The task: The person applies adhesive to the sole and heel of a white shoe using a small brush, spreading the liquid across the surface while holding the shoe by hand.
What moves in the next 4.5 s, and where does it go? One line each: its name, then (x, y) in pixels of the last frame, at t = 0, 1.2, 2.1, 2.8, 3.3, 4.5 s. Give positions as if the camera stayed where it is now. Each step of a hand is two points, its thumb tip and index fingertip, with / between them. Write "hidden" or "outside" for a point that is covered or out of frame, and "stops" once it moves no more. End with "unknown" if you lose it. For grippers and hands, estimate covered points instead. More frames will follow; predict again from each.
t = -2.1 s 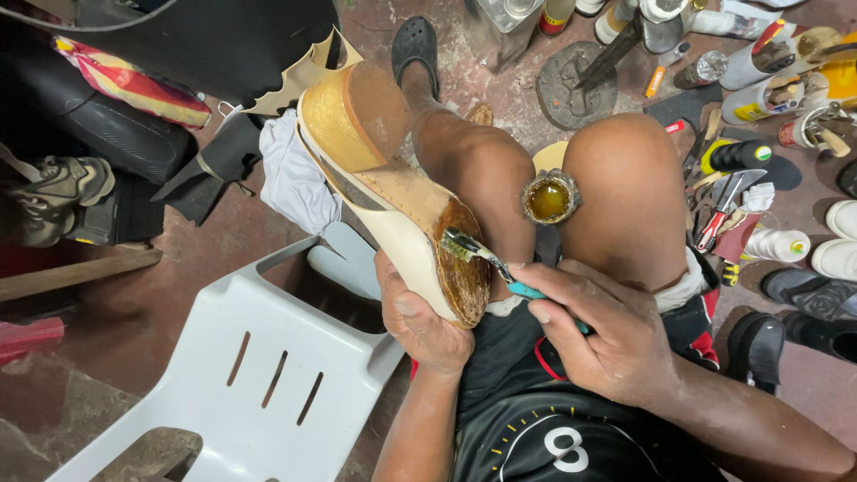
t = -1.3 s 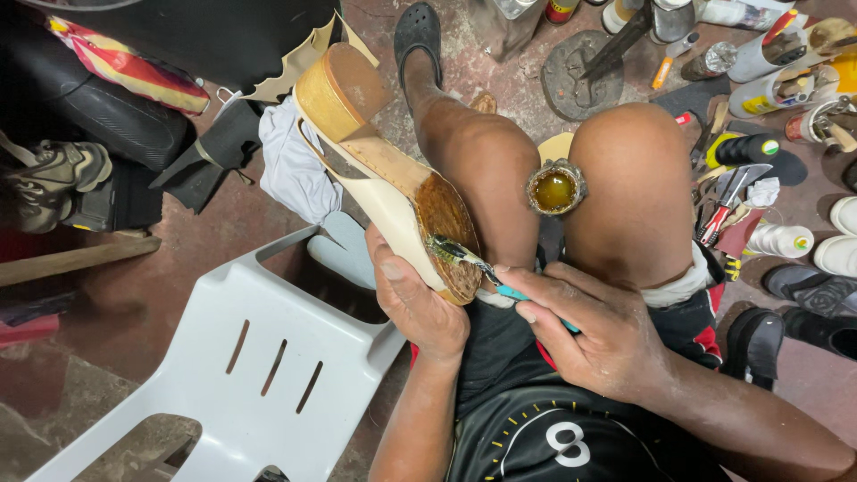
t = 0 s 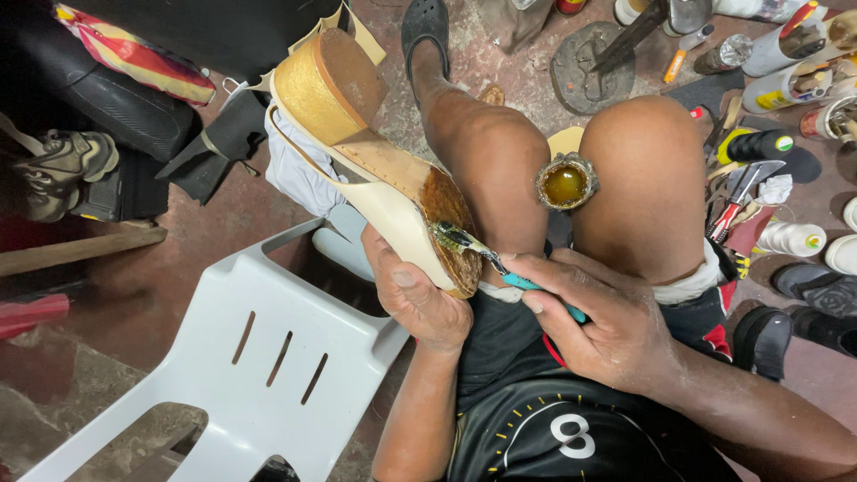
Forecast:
teal-handled toothbrush: (503, 272) (500, 283) (482, 276) (494, 291) (475, 279) (481, 285)
left hand: (404, 273)/(434, 245) (368, 241)/(410, 201) (368, 233)/(413, 215) (355, 231)/(392, 201) (359, 237)/(406, 212) (344, 224)/(381, 190)
right hand: (531, 299)/(516, 257) (526, 306)/(506, 268) (508, 302)/(487, 261) (522, 314)/(503, 278) (505, 298)/(483, 262) (520, 309)/(492, 273)

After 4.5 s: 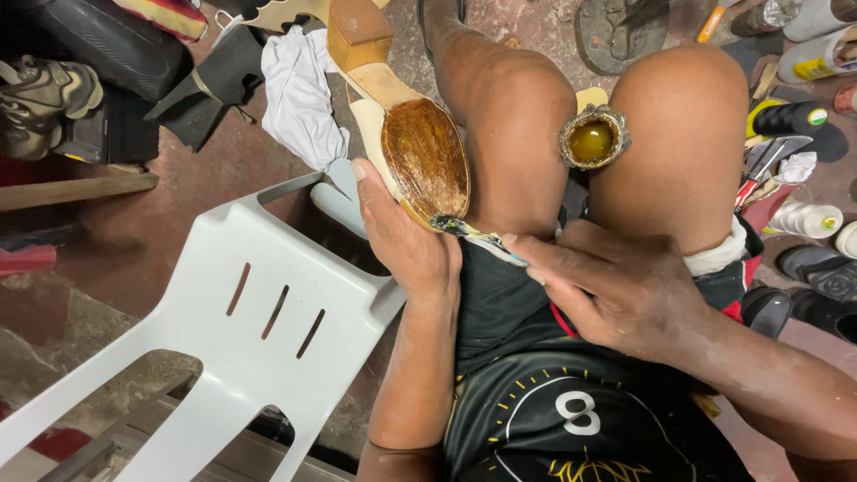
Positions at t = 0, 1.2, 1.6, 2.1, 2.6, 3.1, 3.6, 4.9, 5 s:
white slingback shoe with block heel: (399, 120) (403, 157) (404, 147) (423, 146) (425, 151) (369, 187) (377, 177) (443, 163) (446, 164)
teal-handled toothbrush: (503, 250) (477, 239) (488, 255) (476, 219) (495, 220) (694, 143) (617, 125) (569, 206) (563, 213)
left hand: (354, 175)/(397, 138) (351, 178)/(388, 145) (348, 176)/(385, 139) (359, 181)/(407, 138) (354, 189)/(405, 150) (348, 245)/(347, 164) (323, 257)/(346, 164) (346, 185)/(383, 165) (349, 185)/(389, 162)
right hand: (543, 278)/(518, 238) (507, 259)/(478, 220) (521, 280)/(499, 243) (517, 253)/(484, 214) (538, 247)/(508, 207) (728, 176)/(730, 141) (660, 132)/(686, 129) (633, 230)/(586, 181) (636, 240)/(586, 191)

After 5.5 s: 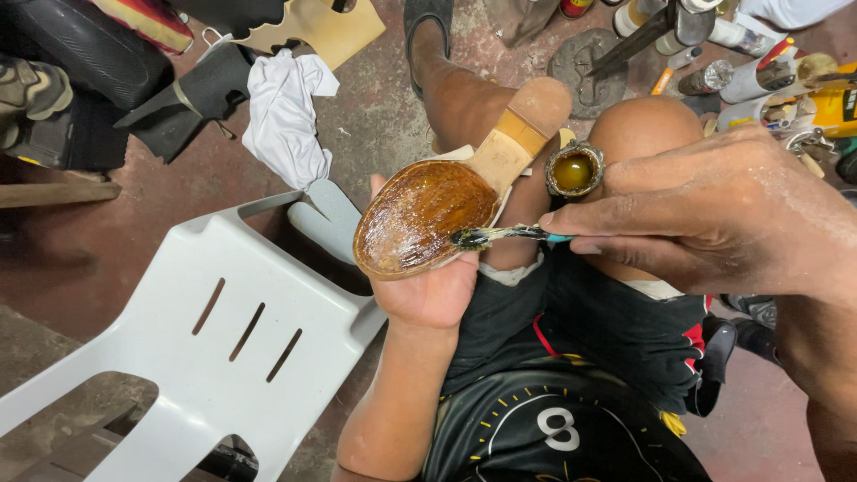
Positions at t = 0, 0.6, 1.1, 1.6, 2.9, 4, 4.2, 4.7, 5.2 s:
white slingback shoe with block heel: (459, 185) (453, 183) (441, 184) (436, 181) (411, 179) (420, 179) (416, 177) (406, 179) (383, 179)
teal-handled toothbrush: (538, 234) (512, 240) (467, 246) (526, 227) (472, 237) (475, 237) (461, 240) (437, 231) (451, 243)
left hand: (372, 193)/(413, 173) (368, 191)/(415, 168) (356, 188)/(406, 166) (353, 188)/(391, 168) (338, 187)/(379, 170) (350, 182)/(390, 162) (344, 185)/(383, 164) (335, 190)/(377, 168) (324, 202)/(361, 158)
right hand: (602, 250)/(562, 222) (582, 256)/(544, 229) (534, 265)/(503, 238) (575, 240)/(543, 209) (522, 251)/(495, 228) (521, 249)/(492, 227) (506, 257)/(481, 235) (481, 250)/(445, 214) (489, 270)/(459, 229)

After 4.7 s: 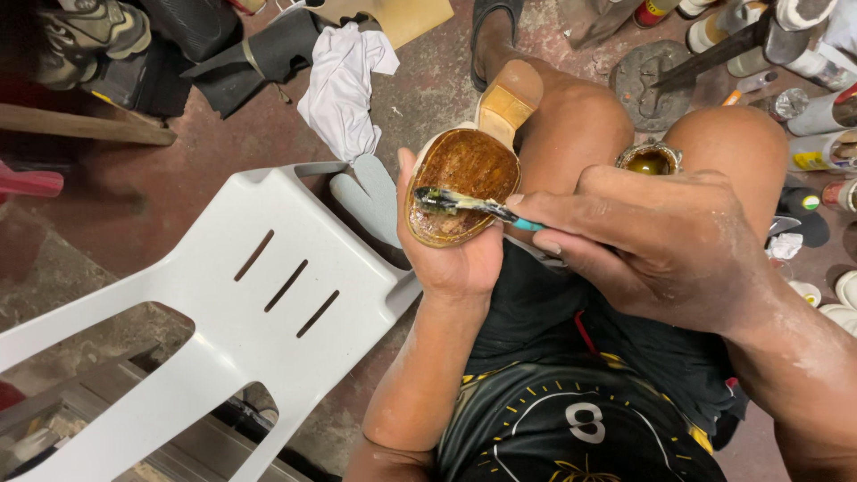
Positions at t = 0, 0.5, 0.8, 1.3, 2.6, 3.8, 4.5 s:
white slingback shoe with block heel: (471, 161) (447, 158) (443, 156) (443, 157) (444, 163) (415, 175) (472, 146)
teal-handled toothbrush: (509, 217) (521, 232) (514, 239) (520, 241) (511, 264) (754, 201) (710, 182)
left hand: (397, 162)/(445, 146) (385, 173)/(428, 134) (380, 172)/(420, 134) (378, 171)/(417, 140) (375, 172)/(416, 146) (326, 207)/(389, 159) (380, 175)/(437, 148)
right hand: (550, 243)/(522, 200) (554, 264)/(535, 218) (545, 272)/(525, 226) (556, 274)/(527, 231) (547, 291)/(518, 247) (780, 231)/(779, 186) (738, 183)/(746, 176)

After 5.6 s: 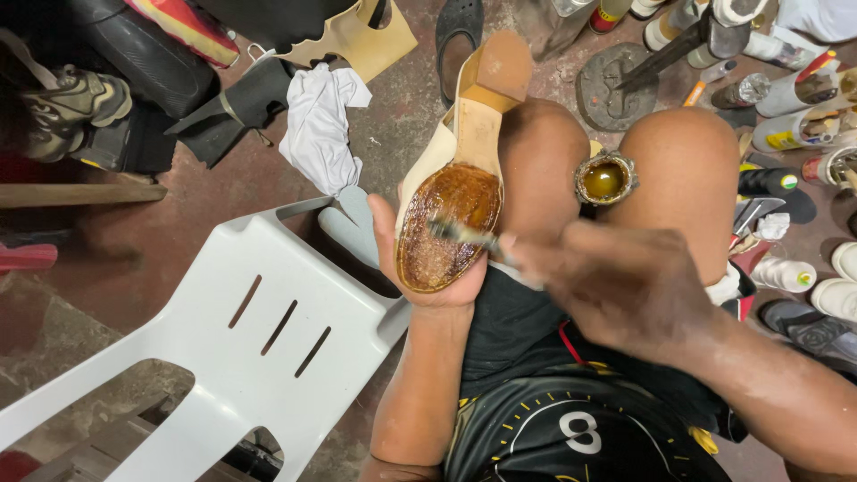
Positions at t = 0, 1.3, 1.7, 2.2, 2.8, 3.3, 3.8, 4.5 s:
white slingback shoe with block heel: (459, 171) (441, 173) (444, 186) (398, 244) (475, 258) (587, 159) (777, 118) outside
teal-handled toothbrush: (501, 246) (488, 317) (501, 297) (809, 125) (727, 199) (832, 165) outside outside
small glass glue jar: (605, 178) (605, 178) (605, 178) (605, 178) (605, 178) (605, 178) (605, 178) (618, 163)
left hand: (367, 201)/(428, 156) (348, 207)/(407, 175) (345, 213)/(431, 165) (403, 227)/(421, 209) (404, 212)/(434, 191) (451, 152)/(509, 134) (566, 220)/(568, 131) (576, 193)/(581, 112)
right hand: (529, 283)/(502, 240) (528, 340)/(502, 302) (531, 324)/(505, 296) (773, 154)/(708, 158) (658, 318)/(646, 206) (699, 235)/(763, 203) (807, 212)/outside outside

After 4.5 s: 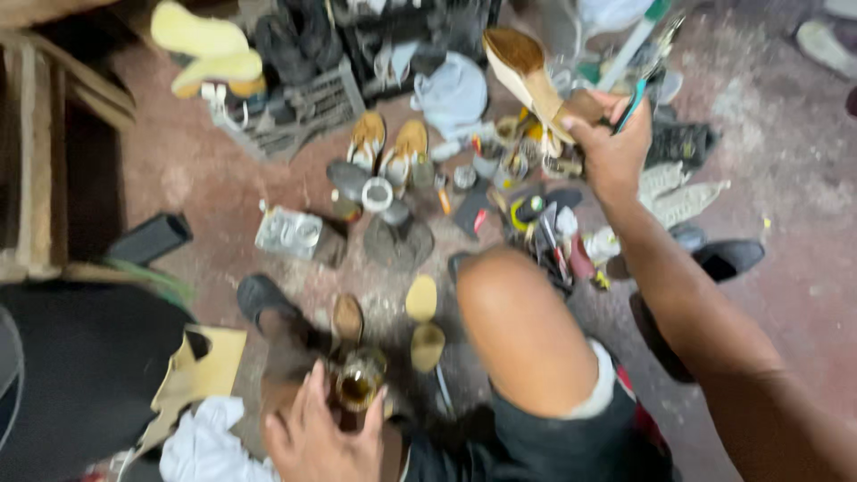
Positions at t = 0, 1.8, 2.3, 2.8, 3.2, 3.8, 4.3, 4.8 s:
teal-handled toothbrush: (640, 88) hidden hidden (582, 135) (674, 246) (504, 291) (577, 212) (563, 218)
small glass glue jar: (359, 380) hidden hidden hidden (352, 427) (450, 358) (514, 262) (509, 277)
heeled shoe with tan sole: (347, 321) (347, 321) (347, 321) (347, 321) (347, 321) (347, 321) (347, 321) (334, 341)

